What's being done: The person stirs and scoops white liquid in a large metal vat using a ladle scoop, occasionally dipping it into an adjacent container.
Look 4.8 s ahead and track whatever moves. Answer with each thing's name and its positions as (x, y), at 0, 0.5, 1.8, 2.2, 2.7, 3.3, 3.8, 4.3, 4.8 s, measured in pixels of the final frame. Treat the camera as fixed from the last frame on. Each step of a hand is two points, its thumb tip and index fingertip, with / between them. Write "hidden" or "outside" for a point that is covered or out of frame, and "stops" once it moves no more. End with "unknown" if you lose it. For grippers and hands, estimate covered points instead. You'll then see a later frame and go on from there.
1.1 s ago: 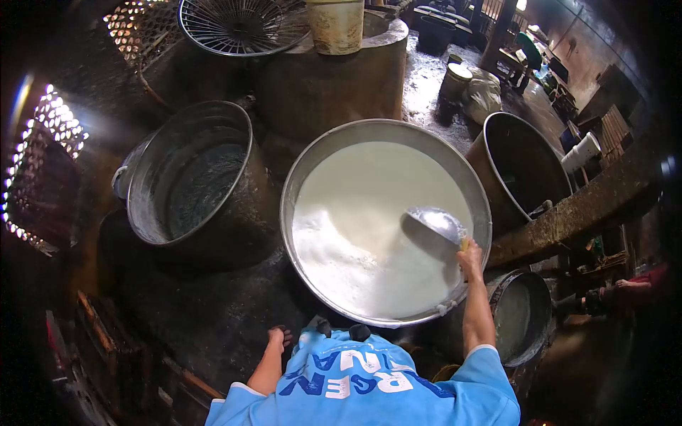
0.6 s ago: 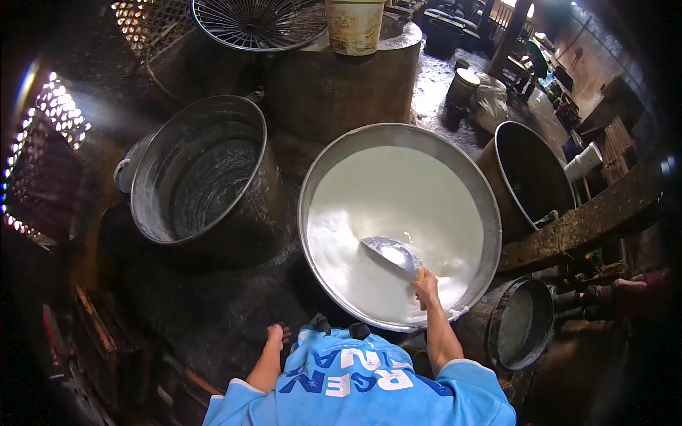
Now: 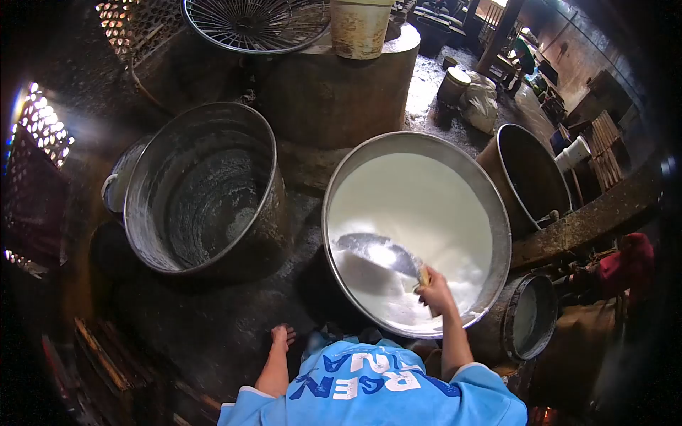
metal ladle scoop with wooden handle: (384, 253) (383, 223) (482, 240) (438, 261) (390, 275) (376, 204) (399, 258) (443, 296) (482, 238)
left hand: (284, 324)/(288, 324) (276, 338)/(279, 338) (322, 347)/(325, 345) (311, 353)/(316, 350) (292, 334)/(297, 332) (277, 334)/(279, 334) (281, 339)/(284, 339) (308, 332)/(310, 329) (319, 348)/(323, 345)
right hand: (419, 290)/(417, 271) (409, 234)/(411, 230) (500, 266)/(503, 255) (460, 283)/(461, 276) (414, 303)/(415, 294) (411, 225)/(411, 210) (422, 267)/(425, 264) (471, 307)/(469, 297) (502, 265)/(505, 254)

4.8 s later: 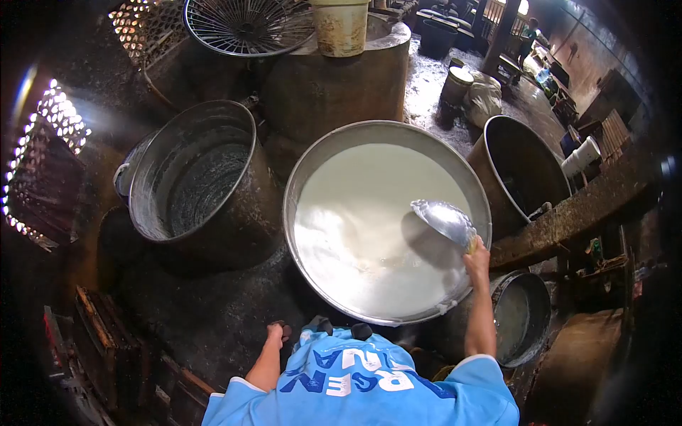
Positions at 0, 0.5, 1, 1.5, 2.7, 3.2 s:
metal ladle scoop with wooden handle: (447, 222) (394, 246) (341, 253) (330, 182) (421, 284) (430, 229)
left hand: (280, 324)/(284, 321) (270, 326)/(275, 324) (258, 304)/(264, 303) (245, 303)/(249, 304) (279, 315)/(283, 313) (275, 344)/(278, 343)
right hand: (470, 252)/(474, 240) (415, 272)/(418, 266) (364, 286)/(367, 275) (361, 201)/(362, 190) (460, 299)/(459, 282) (451, 254)/(453, 247)

